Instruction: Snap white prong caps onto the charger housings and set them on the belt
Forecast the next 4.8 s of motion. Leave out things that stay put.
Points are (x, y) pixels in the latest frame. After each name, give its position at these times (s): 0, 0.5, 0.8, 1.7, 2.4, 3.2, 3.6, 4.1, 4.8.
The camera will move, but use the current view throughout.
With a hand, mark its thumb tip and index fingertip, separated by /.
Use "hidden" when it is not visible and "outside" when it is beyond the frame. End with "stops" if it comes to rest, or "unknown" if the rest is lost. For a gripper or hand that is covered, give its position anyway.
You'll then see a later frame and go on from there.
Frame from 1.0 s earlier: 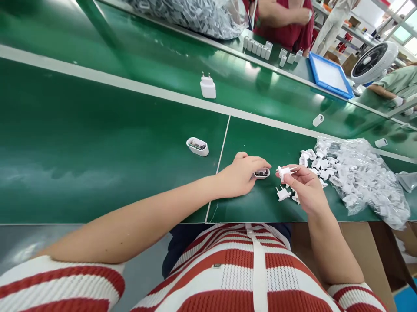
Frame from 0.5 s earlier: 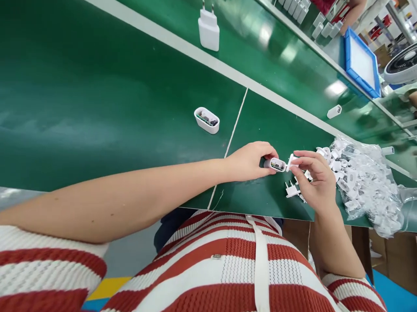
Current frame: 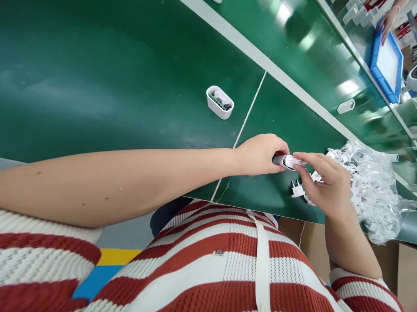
white charger housing: (282, 160) (281, 160) (280, 160) (277, 163) (298, 165) outside outside stops
white prong cap: (293, 162) (293, 162) (292, 162) (289, 165) (296, 162) (241, 22) hidden hidden hidden
white charger housing: (346, 107) (346, 107) (346, 107) (346, 107) (346, 107) (346, 107) (284, 44) (270, 157) (276, 158)
white prong cap: hidden hidden hidden hidden hidden (336, 174) (330, 183) (335, 180) (290, 161)
left hand: (283, 168)/(286, 161) (283, 168)/(284, 161) (283, 168)/(285, 162) (284, 168)/(283, 164) (291, 170)/(295, 160) unknown
right hand: (299, 164)/(294, 157) (299, 165)/(294, 158) (298, 165)/(292, 159) (300, 166)/(287, 160) (296, 167)/(302, 156) (319, 174)/(318, 168) (313, 181)/(312, 171) (312, 180)/(316, 168) (295, 161)/(287, 157)

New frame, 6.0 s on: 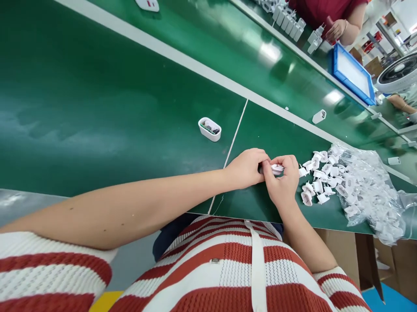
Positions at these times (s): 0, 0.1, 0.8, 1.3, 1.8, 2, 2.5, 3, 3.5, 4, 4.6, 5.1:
white charger housing: (267, 170) (267, 168) (258, 74) (235, 60) stops
white prong cap: (277, 170) (277, 169) (256, 65) (235, 48) stops
white charger housing: (319, 116) (319, 116) (319, 116) (317, 103) (287, 174) (278, 175) (272, 175) (273, 177) (279, 176) (273, 176) (273, 174) (284, 143)
white prong cap: hidden hidden (330, 178) (345, 178) (311, 173) (291, 173) (280, 173) (278, 174) (286, 170) (277, 173) (280, 172) (287, 135)
left hand: (265, 174)/(269, 173) (269, 175)/(272, 172) (268, 76)/(251, 67) (301, 112)/(294, 105) (280, 182)/(282, 174) (278, 184)/(279, 175) (277, 181)/(281, 176) (277, 181)/(279, 180) (276, 182)/(278, 180) (277, 180)/(278, 180) (278, 182)/(278, 179) (280, 143)/(279, 138)
right hand: (268, 164)/(273, 164) (275, 167)/(286, 157) (309, 177)/(313, 172) (327, 178)/(326, 163) (301, 176)/(301, 167) (291, 175)/(287, 171) (290, 176)/(282, 173) (292, 177)/(281, 175) (294, 173)/(289, 171) (289, 176)/(282, 173) (289, 176)/(281, 171) (286, 187)/(305, 171)

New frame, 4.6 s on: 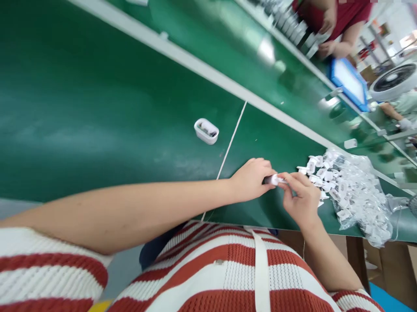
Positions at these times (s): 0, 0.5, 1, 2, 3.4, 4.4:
white charger housing: (269, 180) (304, 157) (293, 91) (195, 40) stops
white prong cap: (277, 180) (307, 148) (295, 84) (191, 26) stops
white charger housing: (207, 131) (207, 131) (229, 138) (263, 149) (275, 171) (269, 169)
white prong cap: hidden hidden hidden (317, 210) (293, 170) (273, 167)
left hand: (273, 188)/(274, 184) (276, 149)/(275, 144) (284, 99)/(281, 82) (261, 152)/(259, 144) (272, 179)/(275, 173) (272, 177)/(275, 174)
right hand: (285, 182)/(276, 178) (281, 192)/(300, 177) (288, 190)/(291, 183) (295, 192)/(292, 177) (283, 173)/(279, 170) (282, 172)/(276, 169)

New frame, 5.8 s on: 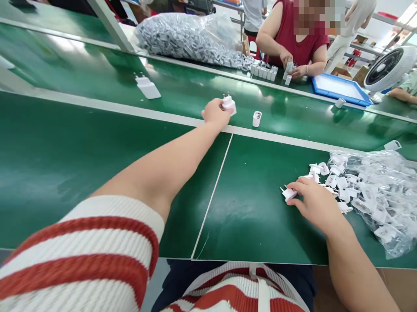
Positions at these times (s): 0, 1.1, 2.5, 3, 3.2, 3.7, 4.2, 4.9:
white charger housing: (257, 119) (266, 193) (260, 194) (263, 192) (263, 192) (266, 192) (271, 190) (271, 203)
white prong cap: (289, 194) (293, 181) (290, 189) (292, 183) (294, 183) (293, 183) (295, 193) (292, 212)
right hand: (293, 198)/(289, 191) (286, 184)/(286, 180) (272, 190)/(262, 190) (273, 187)/(264, 187) (272, 189)/(264, 189) (272, 189)/(265, 187) (276, 196)/(272, 190) (275, 209)/(266, 203)

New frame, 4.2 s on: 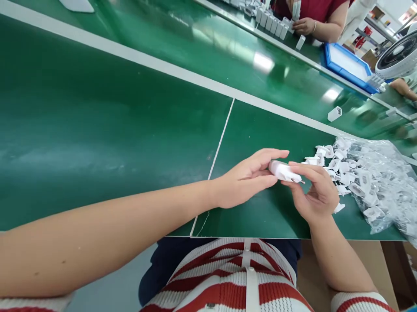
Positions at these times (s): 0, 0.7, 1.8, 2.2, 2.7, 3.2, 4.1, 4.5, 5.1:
white charger housing: (278, 169) (277, 183) (233, 91) (217, 56) stops
white prong cap: (291, 175) (287, 192) (238, 93) (214, 43) (214, 43) (214, 43) (214, 43) (214, 43) hidden
white charger housing: (334, 114) (334, 114) (334, 114) (312, 103) (279, 163) (271, 168) (270, 168) (271, 177) (274, 175)
left hand: (278, 179)/(293, 161) (277, 156)/(291, 178) unknown
right hand: (287, 176)/(289, 169) (286, 189)/(287, 182) (313, 178)/(335, 166) (319, 194)/(326, 180) (301, 170)/(298, 163) (305, 178)/(294, 168) (299, 170)/(300, 162) (298, 175)/(298, 169) (296, 172)/(297, 162)

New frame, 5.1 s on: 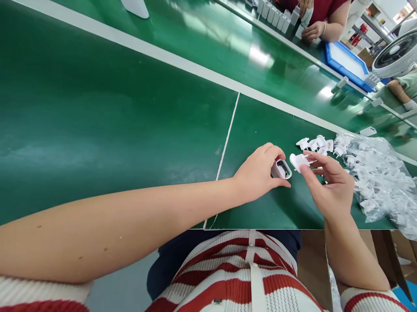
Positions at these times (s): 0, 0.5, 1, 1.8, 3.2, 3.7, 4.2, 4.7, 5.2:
white charger housing: (281, 170) (275, 168) (272, 168) (270, 168) (261, 71) (251, 49) stops
white prong cap: (299, 162) (286, 165) (280, 167) (277, 167) (258, 60) (246, 37) stops
white charger housing: (368, 132) (368, 132) (368, 132) (368, 132) (368, 132) (368, 132) (330, 108) (287, 145) (274, 155)
white prong cap: hidden hidden hidden hidden (293, 144) (293, 144) (293, 144) (294, 145) (280, 158)
left hand: (288, 188)/(284, 161) (281, 177)/(280, 172) (279, 178)/(281, 172) (279, 175)/(282, 173) (262, 92)/(256, 81) unknown
right hand: (304, 166)/(304, 157) (293, 168)/(287, 161) (294, 168)/(286, 163) (286, 169)/(282, 165) unknown

